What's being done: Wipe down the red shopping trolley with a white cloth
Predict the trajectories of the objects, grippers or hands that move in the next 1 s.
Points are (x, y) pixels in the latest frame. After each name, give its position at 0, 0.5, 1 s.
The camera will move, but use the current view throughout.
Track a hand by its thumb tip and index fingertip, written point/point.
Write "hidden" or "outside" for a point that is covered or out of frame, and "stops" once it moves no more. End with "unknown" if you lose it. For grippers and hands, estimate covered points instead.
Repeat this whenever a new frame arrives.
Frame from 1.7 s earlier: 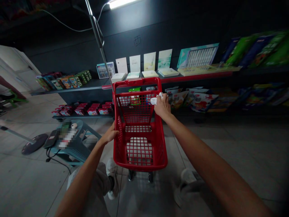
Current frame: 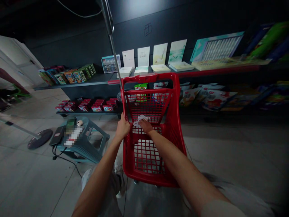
white cloth: (140, 121) (145, 95) hidden
right hand: (135, 124)/(136, 118) (149, 100)/(147, 94) unknown

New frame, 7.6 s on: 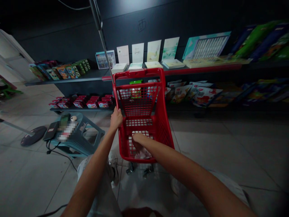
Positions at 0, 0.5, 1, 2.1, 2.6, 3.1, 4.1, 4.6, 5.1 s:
red shopping trolley: (141, 118) (141, 118) (140, 118) (137, 117) (139, 117) (147, 116) (166, 110) (168, 110) (168, 105)
white cloth: hidden hidden hidden hidden hidden hidden hidden (155, 124) (171, 108)
left hand: (120, 110)/(120, 107) (119, 110)/(120, 106) (118, 109)/(119, 107) (145, 143)/(143, 135) (146, 160)/(142, 162) (135, 151)/(130, 155) (137, 141)/(130, 141) (138, 141)/(130, 141) (133, 133)/(127, 135)

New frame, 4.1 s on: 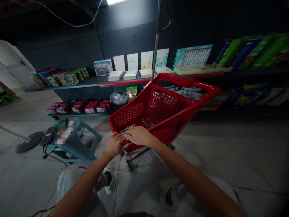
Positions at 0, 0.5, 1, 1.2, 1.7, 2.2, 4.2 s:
red shopping trolley: (156, 113) (158, 114) (158, 109) (158, 107) (149, 106) (151, 105) (152, 107)
white cloth: hidden (147, 127) (161, 112) (139, 119) (169, 103) (137, 127) (168, 129)
left hand: (130, 143)/(125, 143) (131, 142)/(124, 143) (127, 136)/(122, 138) (128, 133)/(123, 135) (127, 130)/(122, 131) (129, 126)/(125, 132) (134, 125)/(130, 130)
right hand: (126, 134)/(129, 136) (145, 128)/(149, 131) (162, 113)/(161, 112) (142, 123)/(138, 119) (171, 112)/(168, 107) (133, 132)/(133, 127) (168, 127)/(170, 127)

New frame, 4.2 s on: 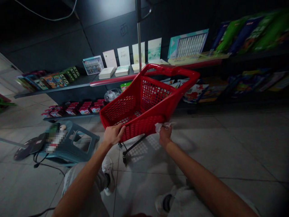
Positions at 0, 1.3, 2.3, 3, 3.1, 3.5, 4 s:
red shopping trolley: (142, 105) (142, 108) (131, 109) (125, 112) (123, 115) (118, 119) (117, 119)
white cloth: (163, 127) (191, 109) (182, 107) (151, 92) (137, 104) (131, 107) (131, 103)
left hand: (125, 127)/(121, 132) (113, 126)/(110, 132) (120, 119)/(118, 119) (108, 117)/(109, 123) (110, 119)/(112, 121) (117, 121)/(118, 128) (120, 124)/(116, 130)
right hand: (162, 125)/(165, 124) (191, 108)/(194, 106) (179, 106)/(186, 102) (157, 104)/(149, 97) (146, 109)/(139, 104) (136, 115)/(132, 111) (134, 102)/(130, 98)

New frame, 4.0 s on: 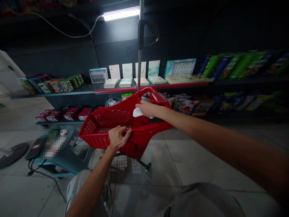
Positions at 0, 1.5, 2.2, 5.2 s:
white cloth: (138, 112) (140, 94) (153, 94) hidden
left hand: (130, 130)/(124, 136) (139, 141)/(127, 142) (139, 140)/(127, 140) (142, 127)/(133, 126)
right hand: (142, 111)/(137, 108) (143, 93)/(140, 90) (159, 94)/(154, 93) unknown

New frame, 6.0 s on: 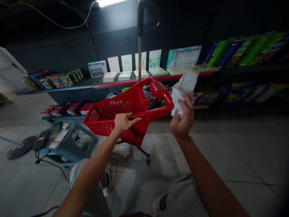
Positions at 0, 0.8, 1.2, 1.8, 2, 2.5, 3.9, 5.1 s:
red shopping trolley: (129, 113) (126, 114) (127, 113) (128, 113) (127, 114) (123, 111) (109, 112) (121, 113)
white cloth: (183, 92) (160, 99) (155, 99) (154, 92) (149, 95) (150, 100) (125, 54) (139, 111)
left hand: (140, 118)/(132, 117) (134, 117)/(129, 118) (125, 118)/(117, 123) (110, 115)/(112, 120) (102, 108)/(108, 111) (125, 113)/(120, 106) (125, 123)/(122, 131) (84, 113)/(92, 115)
right hand: (175, 112)/(173, 99) (164, 104)/(160, 103) (160, 103)/(155, 103) (157, 95)/(154, 92) (150, 98)/(149, 94) (147, 111)/(141, 104) (142, 30)/(128, 27) (138, 114)/(135, 110)

